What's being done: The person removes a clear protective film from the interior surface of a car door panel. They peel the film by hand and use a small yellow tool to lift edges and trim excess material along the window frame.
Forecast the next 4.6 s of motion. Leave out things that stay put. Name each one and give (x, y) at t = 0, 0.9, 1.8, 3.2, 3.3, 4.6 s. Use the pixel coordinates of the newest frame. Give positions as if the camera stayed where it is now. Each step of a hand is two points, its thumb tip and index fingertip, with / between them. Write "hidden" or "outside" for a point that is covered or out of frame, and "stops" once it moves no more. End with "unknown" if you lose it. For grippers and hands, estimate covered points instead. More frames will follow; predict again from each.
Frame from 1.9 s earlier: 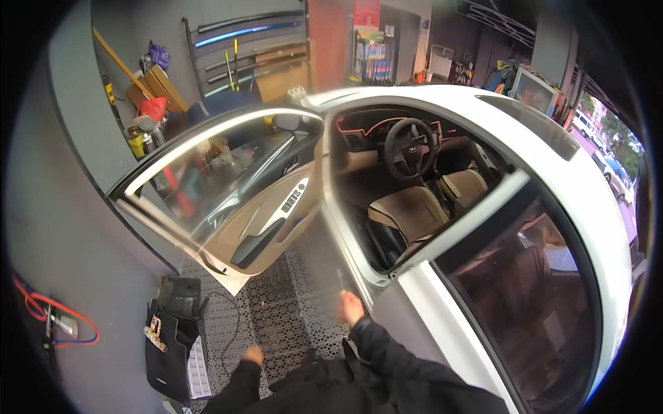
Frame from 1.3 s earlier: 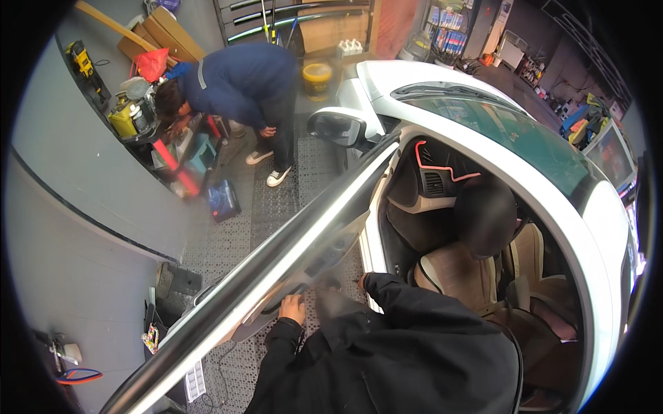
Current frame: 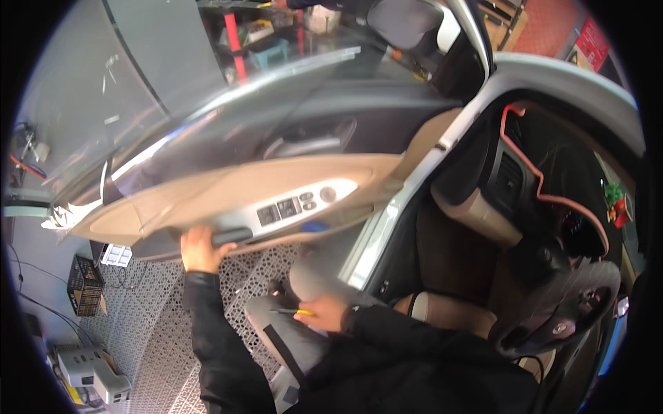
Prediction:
yellow and black utility knife: (296, 312) (330, 271) (319, 280) hidden hidden (453, 105)
large clear plastic film sheet: (300, 129) (300, 129) (300, 129) (300, 129) (300, 129) (301, 145)
left hand: (233, 248)/(212, 232) (270, 258)/(258, 248) (300, 232)/(289, 241) (310, 226)/(302, 236) (307, 228)/(301, 234) (351, 72)/(383, 40)
right hand: (296, 317)/(305, 316) (334, 279)/(322, 281) (319, 286)/(315, 284) (327, 277)/(320, 287) (330, 275)/(323, 289) (443, 107)/(454, 97)

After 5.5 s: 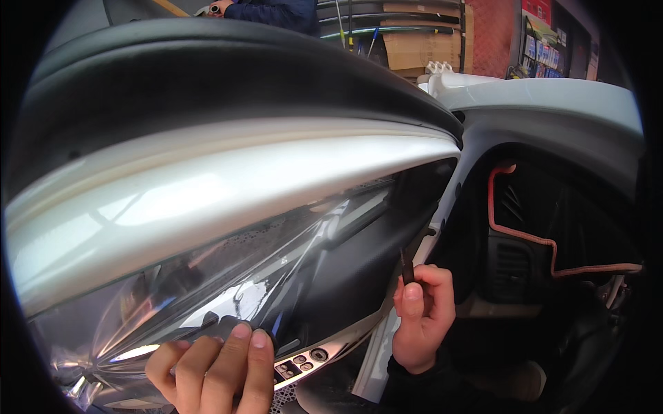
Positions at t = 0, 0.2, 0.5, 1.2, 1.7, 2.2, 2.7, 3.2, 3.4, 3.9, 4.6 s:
yellow and black utility knife: (408, 275) (407, 277) (418, 272) (422, 288) (408, 281) (400, 325) (400, 341) (328, 366) (311, 369) (318, 353) (330, 413)
large clear plastic film sheet: (243, 290) (264, 288) (267, 299) (255, 300) (257, 299) (274, 308) (285, 303) (257, 302) (228, 312) (207, 287) (216, 316)
left hand: (256, 350)/(264, 336) (259, 348)/(267, 333) (268, 355)/(277, 341) (269, 365)/(274, 347) (277, 376)/(288, 356) (291, 405)/(304, 385) (273, 407)/(267, 391) (208, 407)/(196, 397) outside (150, 410)/(160, 393) outside
right hand: (403, 287)/(407, 273) (406, 289)/(405, 279) (411, 291)/(422, 267) (417, 308)/(428, 288) (358, 271)/(345, 264) (365, 308)/(358, 328) (372, 328)/(345, 338) (299, 378)/(296, 354) (300, 371)/(298, 354) (312, 357)/(307, 343) (337, 399)/(268, 370)

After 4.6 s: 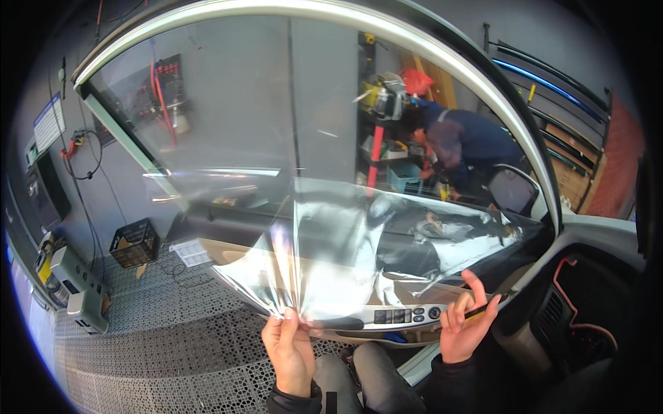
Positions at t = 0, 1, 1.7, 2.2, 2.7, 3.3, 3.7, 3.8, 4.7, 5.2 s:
yellow and black utility knife: (479, 310) (466, 341) (464, 340) (462, 339) (464, 342) (452, 344) (511, 299) (523, 273) (518, 292) (524, 288)
large clear plastic film sheet: (378, 254) (406, 279) (401, 279) (397, 276) (399, 279) (415, 281) (411, 280) (415, 275) (420, 278) (414, 276)
small clear plastic film piece: (212, 191) (212, 191) (236, 210) (238, 238) (234, 241) (224, 237) (243, 231) stops
left hand: (287, 307)/(296, 315) (260, 275)/(231, 249) (239, 223)/(243, 214) (246, 264)/(247, 263) (235, 242)/(236, 241) (231, 254)/(232, 248) (325, 325)/(318, 312) (364, 344)/(363, 332) (382, 363)/(384, 368) (305, 276)/(292, 265)
right hand: (498, 291)/(463, 273) (452, 329)/(445, 342) (451, 327)/(444, 340) (452, 326)/(446, 338) (455, 327)/(448, 341) (442, 331)/(431, 339) (503, 285)/(496, 285) (516, 260)/(509, 262) (511, 278)/(502, 286) (517, 274)/(507, 284)

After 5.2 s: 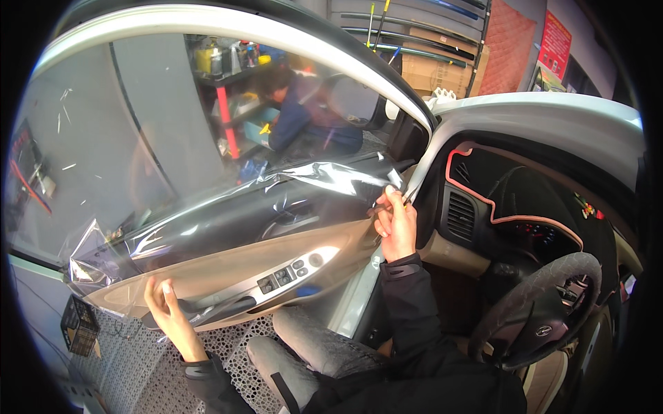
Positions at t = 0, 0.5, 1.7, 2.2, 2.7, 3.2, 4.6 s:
yellow and black utility knife: (408, 200) (401, 198) (406, 220) (393, 234) (380, 251) (355, 274) (324, 301)
large clear plastic film sheet: (275, 233) (270, 231) (239, 263) (220, 268) (223, 256) (229, 248) (229, 248)
small clear plastic film piece: (102, 269) (102, 269) (102, 269) (110, 276) (108, 292) (110, 310) (60, 241)
left hand: (165, 287)/(154, 280) (167, 261)/(147, 272) (155, 289)/(169, 300) (125, 308)/(138, 303) (110, 320)/(110, 306) (108, 346)/(111, 341) (57, 236)/(63, 231)
right hand: (393, 188)/(384, 202) (382, 191)/(378, 208) (397, 207)/(394, 228) (394, 227)/(385, 237) (378, 244)/(374, 252) (349, 264)/(349, 273) (317, 303)/(318, 310)

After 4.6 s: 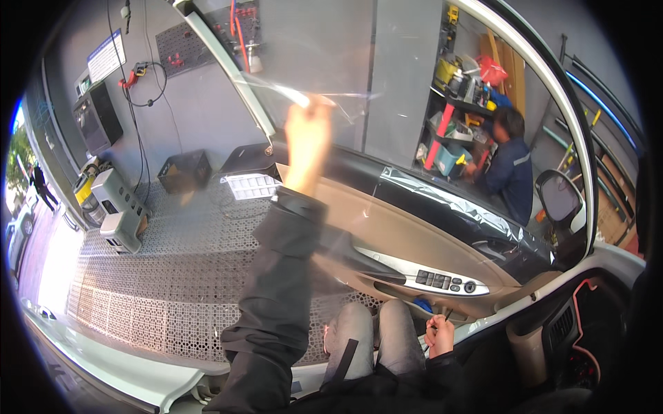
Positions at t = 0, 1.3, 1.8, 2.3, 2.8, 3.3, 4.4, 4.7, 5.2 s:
yellow and black utility knife: (443, 319) hidden (404, 332) (398, 336) (397, 334) (398, 335) (393, 344) (390, 336) (392, 331)
large clear plastic film sheet: (456, 233) (456, 233) (456, 233) (456, 233) (454, 239) (456, 239) (473, 252) (472, 255) (477, 253)
small clear plastic film piece: (306, 109) (327, 173) (337, 171) stops
left hand: (322, 105)/(326, 107) (367, 210)/(359, 205) (383, 254)/(386, 243) (348, 253)/(328, 232) (367, 237)/(371, 246) (369, 249)/(371, 260) (392, 278)/(376, 248) (478, 274)/(508, 242) (500, 241)/(514, 233)
right hand: (437, 317)/(433, 322) (399, 318)/(396, 322) (395, 324)/(392, 330) (394, 327)/(389, 334) (396, 327)/(393, 333) (396, 327)/(393, 332) (391, 326)/(389, 332) stops

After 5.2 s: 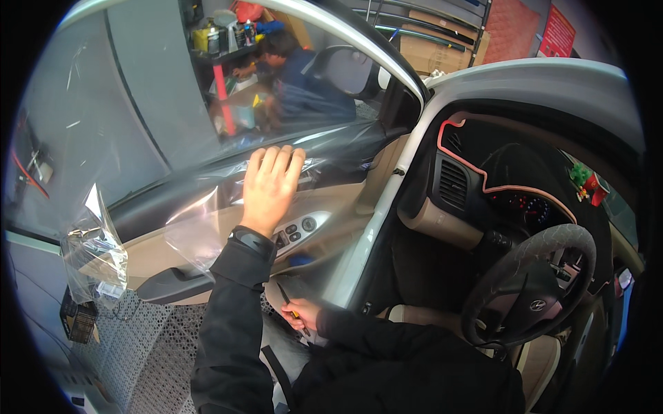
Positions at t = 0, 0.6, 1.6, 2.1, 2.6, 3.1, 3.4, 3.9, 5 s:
yellow and black utility knife: (291, 308) (293, 308) (288, 310) (296, 322) (293, 311) (292, 311) (291, 316) (288, 312) (294, 309)
large clear plastic film sheet: (280, 197) (273, 188) (286, 187) (285, 186) (285, 180) (288, 175) (287, 176) (288, 164) (286, 162)
left hand: (291, 169)/(299, 148) (314, 144)/(298, 149) (358, 181)/(348, 137) (360, 141)/(362, 134) (360, 146)/(363, 139) (358, 145)/(360, 138) (378, 141)/(373, 127) (361, 136)/(366, 129) (362, 129)/(361, 126)

